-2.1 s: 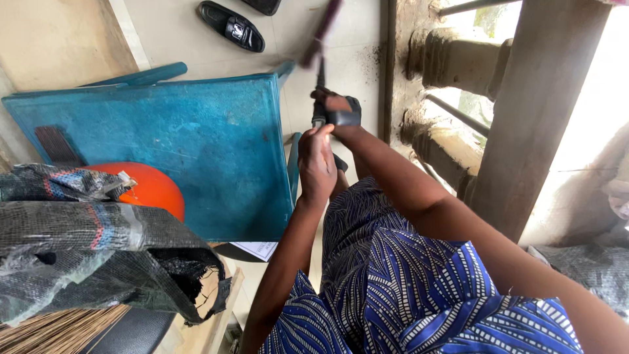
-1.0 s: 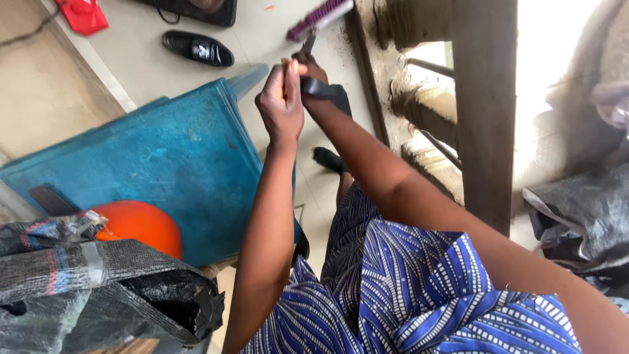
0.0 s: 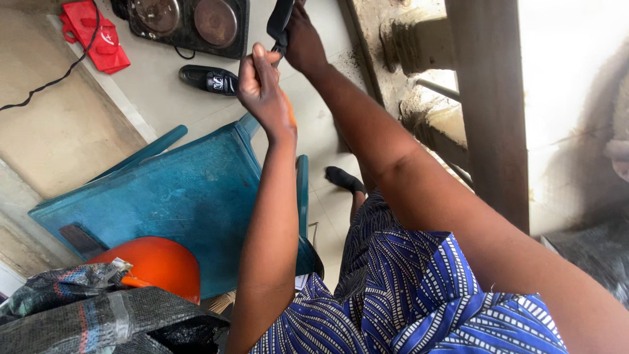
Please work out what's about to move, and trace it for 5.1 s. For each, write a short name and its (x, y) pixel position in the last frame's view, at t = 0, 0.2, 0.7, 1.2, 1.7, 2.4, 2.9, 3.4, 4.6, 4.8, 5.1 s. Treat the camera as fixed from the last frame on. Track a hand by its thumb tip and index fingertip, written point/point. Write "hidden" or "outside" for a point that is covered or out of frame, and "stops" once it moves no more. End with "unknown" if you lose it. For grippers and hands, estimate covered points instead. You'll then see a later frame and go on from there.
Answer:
long-handled broom with purple bristles: (284, 14) (307, 14) (341, 82) (328, 70) (362, 125) (371, 94) (374, 67) (357, 70) (411, 205) (417, 239) (409, 206)
left hand: (257, 51)/(276, 60) (251, 37)/(270, 48) (295, 119)/(306, 125) (249, 146)/(272, 155) (312, 138)/(323, 144) (341, 93)/(346, 98) (359, 51)/(357, 62) (334, 103)/(339, 104) (396, 234)/(394, 229) (383, 265)/(387, 262) (410, 256)/(407, 252)
right hand: (279, 33)/(277, 26) (285, 40)/(289, 35) (317, 117)/(319, 113) (300, 105)/(299, 85) (328, 132)/(332, 123) (331, 100)/(337, 82) (329, 70)/(336, 62) (312, 75)/(317, 61) (374, 198)/(378, 190) (371, 217)/(367, 199) (366, 188)/(373, 181)

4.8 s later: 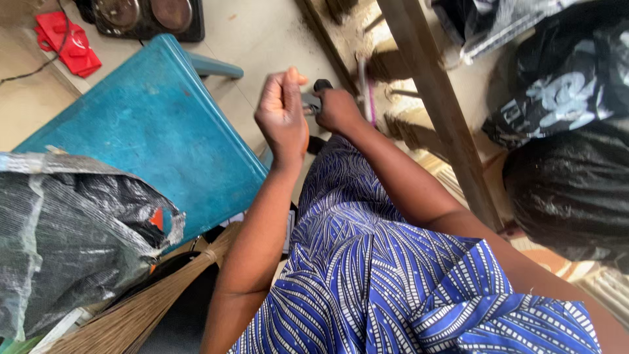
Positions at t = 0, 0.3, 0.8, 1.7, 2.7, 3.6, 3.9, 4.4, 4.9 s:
long-handled broom with purple bristles: (352, 101) (337, 70) (385, 164) (419, 222) (414, 298) (390, 335) (385, 346) (385, 332) (384, 288)
left hand: (292, 75)/(301, 83) (317, 63)/(319, 70) (347, 124)/(350, 130) (405, 234)/(403, 234) outside/(420, 346) (399, 299)/(389, 297) (390, 293)/(388, 292) (400, 268)/(403, 260) (390, 220)/(390, 206)
right hand: (320, 117)/(313, 101) (311, 91)/(317, 85) (343, 161)/(354, 158) (380, 214)/(382, 209) (396, 257)/(401, 252) outside outside outside outside

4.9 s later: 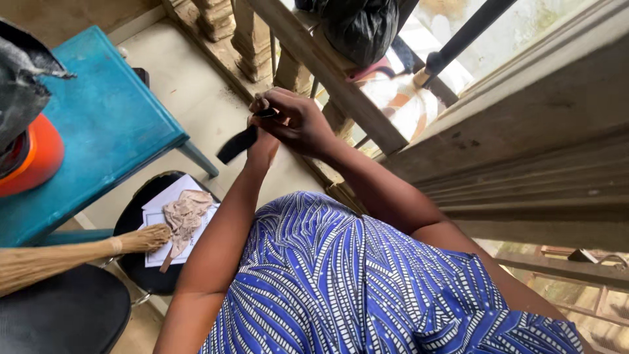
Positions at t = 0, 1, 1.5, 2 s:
long-handled broom with purple bristles: (259, 114) (235, 60) (205, 64) (200, 90)
left hand: (280, 117)/(279, 110) (272, 82)/(270, 74) (236, 85)/(242, 84) (224, 111)/(229, 109)
right hand: (254, 122)/(255, 110) (282, 26)/(266, 42) (219, 53)/(223, 55) (223, 77)/(231, 82)

